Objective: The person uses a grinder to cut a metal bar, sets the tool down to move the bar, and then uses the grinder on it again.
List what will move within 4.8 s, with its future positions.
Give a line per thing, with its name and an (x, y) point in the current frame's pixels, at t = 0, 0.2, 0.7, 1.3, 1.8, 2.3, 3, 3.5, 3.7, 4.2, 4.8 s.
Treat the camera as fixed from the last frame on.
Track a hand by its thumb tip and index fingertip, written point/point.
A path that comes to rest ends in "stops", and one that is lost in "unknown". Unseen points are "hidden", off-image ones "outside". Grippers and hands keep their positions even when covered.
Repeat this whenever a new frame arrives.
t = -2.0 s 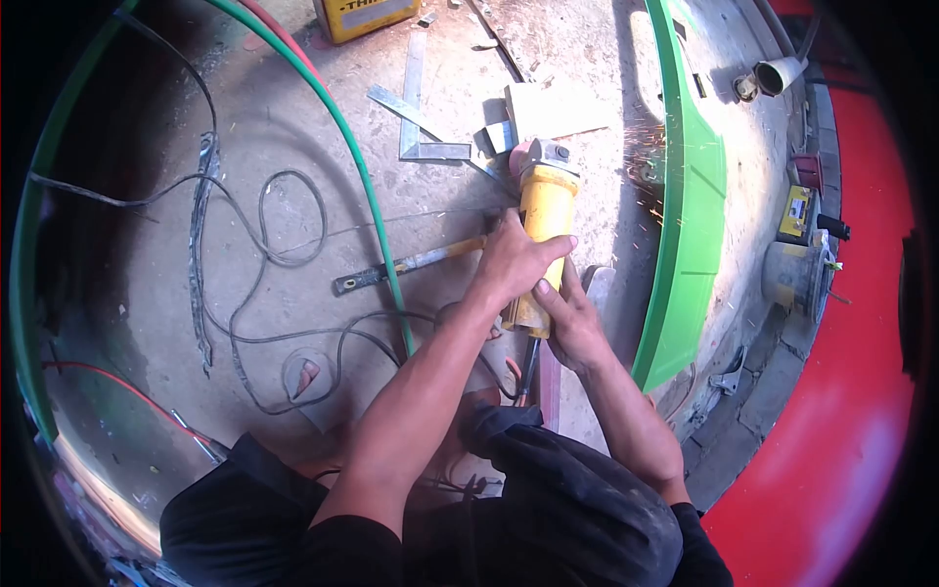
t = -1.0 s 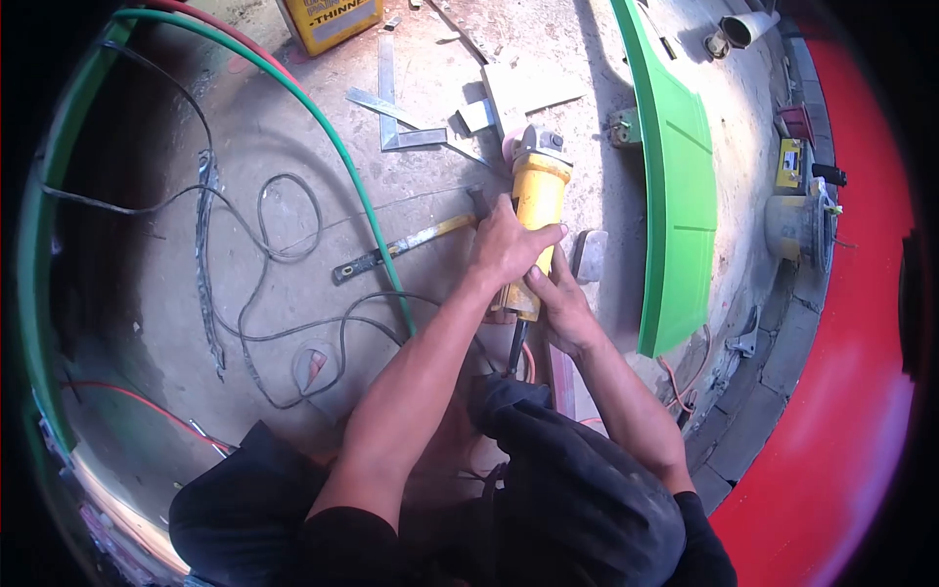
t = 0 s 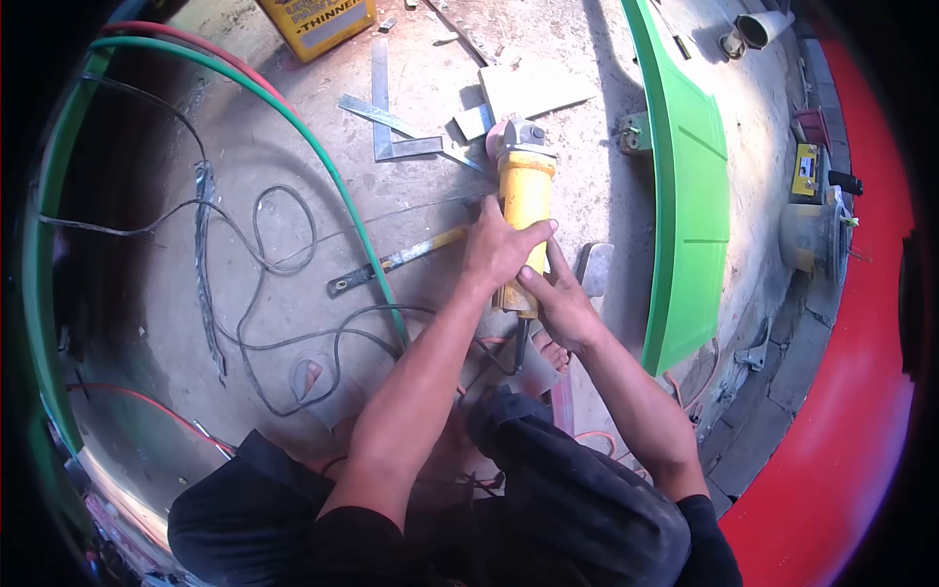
yellow angle grinder: (525, 208) (525, 201) (529, 203) (516, 206) (539, 198) (531, 202) (527, 203) (545, 206) (544, 196) stops
left hand: (551, 225)/(506, 207) (551, 219)/(505, 202) (557, 219)/(512, 206) (541, 224)/(487, 202) (566, 219)/(517, 206) (559, 218)/(509, 208) (555, 219)/(504, 207) (567, 226)/(515, 201) (572, 215)/(525, 195) (569, 212)/(527, 199) (565, 212)/(519, 200)
right hand: (520, 269)/(542, 234) (520, 263)/(541, 229) (526, 262)/(546, 229) (513, 271)/(534, 237) (544, 261)/(562, 229) (535, 265)/(551, 231) (533, 264)/(552, 229) (540, 268)/(561, 233) (546, 258)/(563, 221) stops

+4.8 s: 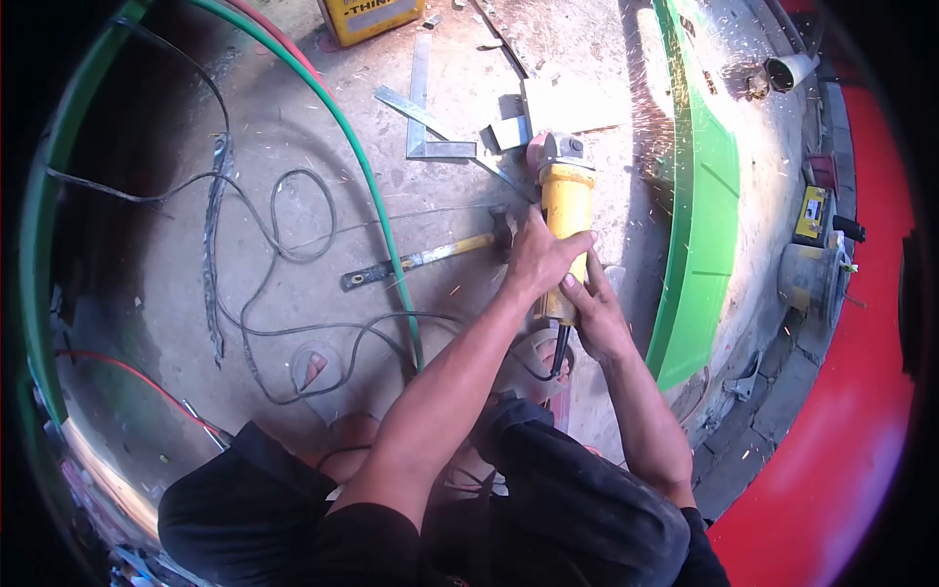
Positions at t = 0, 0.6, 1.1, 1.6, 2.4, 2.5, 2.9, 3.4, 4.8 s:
yellow angle grinder: (566, 216) (572, 210) (572, 208) (571, 207) (568, 204) (569, 203) (566, 200) (472, 132) (499, 151)

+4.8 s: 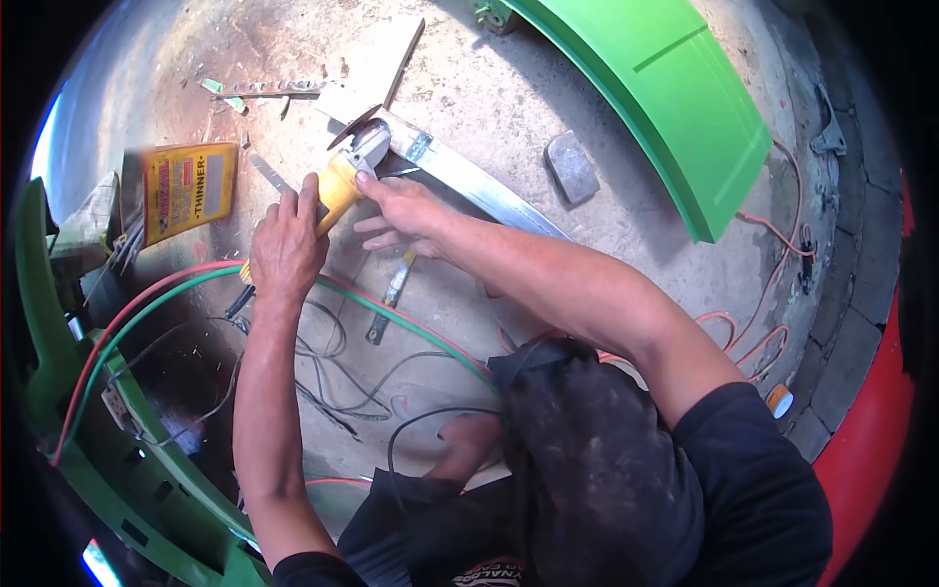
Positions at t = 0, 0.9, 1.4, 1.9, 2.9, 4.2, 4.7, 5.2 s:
left hand: (313, 232)/(309, 175) (316, 232)/(309, 171) (315, 232)/(310, 173) (316, 231)/(310, 172) (319, 225)/(312, 166) (324, 243)/(306, 185) stops
right hand: (359, 173)/(362, 190) (359, 171)/(368, 188) (358, 171)/(366, 188) (357, 170)/(366, 188) (360, 167)/(369, 186) (353, 179)/(371, 189) (359, 177)/(377, 185) (363, 175)/(381, 180)

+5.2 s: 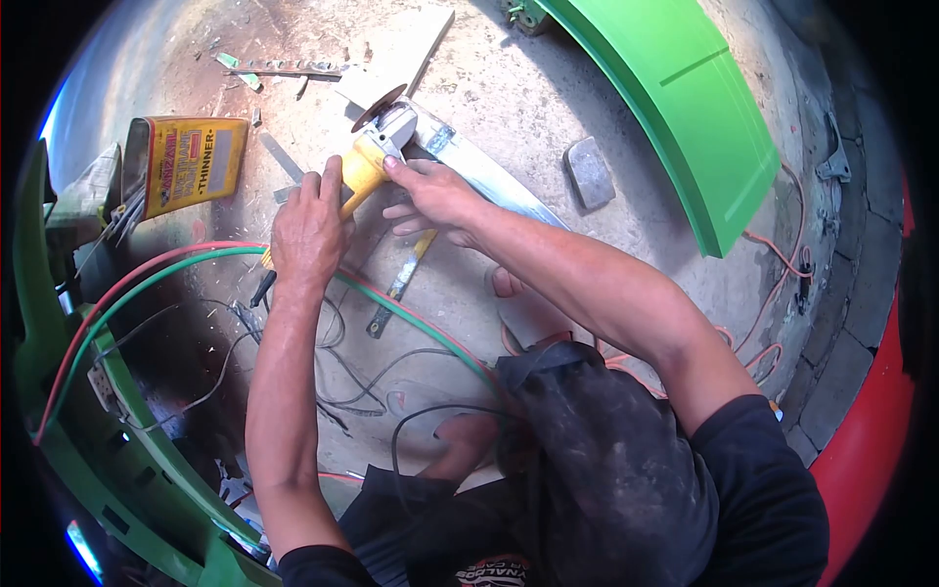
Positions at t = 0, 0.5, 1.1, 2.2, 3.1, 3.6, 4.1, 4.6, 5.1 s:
yellow angle grinder: (354, 176) (358, 171) (341, 193) (401, 193) (451, 138) (435, 148) stops
left hand: (341, 225)/(334, 159) (344, 218)/(337, 151) (343, 233)/(319, 177) (428, 193)/(413, 182) (473, 140)/(453, 122) (456, 146)/(439, 131) (456, 149)/(441, 133) (456, 150)/(440, 130) (460, 146)/(445, 126)
right hand: (385, 160)/(399, 169) (390, 151)/(400, 166) (373, 170)/(388, 174) (398, 213)/(405, 200) (473, 219)/(486, 129) (457, 221)/(468, 131) (458, 221)/(470, 133) (457, 220)/(470, 132) (459, 214)/(477, 127)

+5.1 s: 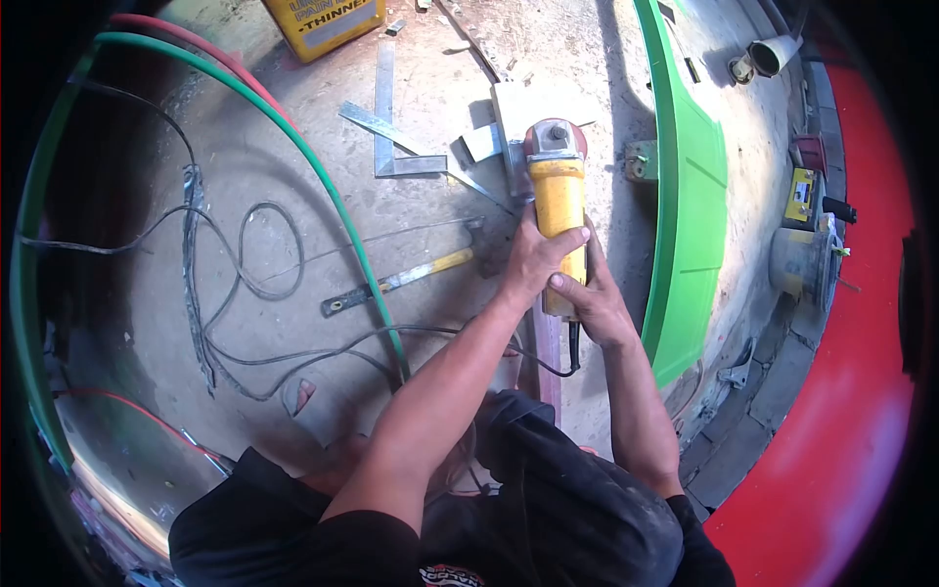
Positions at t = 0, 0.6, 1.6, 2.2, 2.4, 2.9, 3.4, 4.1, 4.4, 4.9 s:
right hand: (549, 277)/(580, 220) (546, 275)/(579, 216) (543, 275)/(575, 215) (544, 270)/(578, 215) (548, 268)/(577, 215) (545, 269)/(576, 215) (556, 270)/(584, 223) (554, 267)/(581, 218) (552, 268)/(578, 222) (546, 312)/(590, 224)

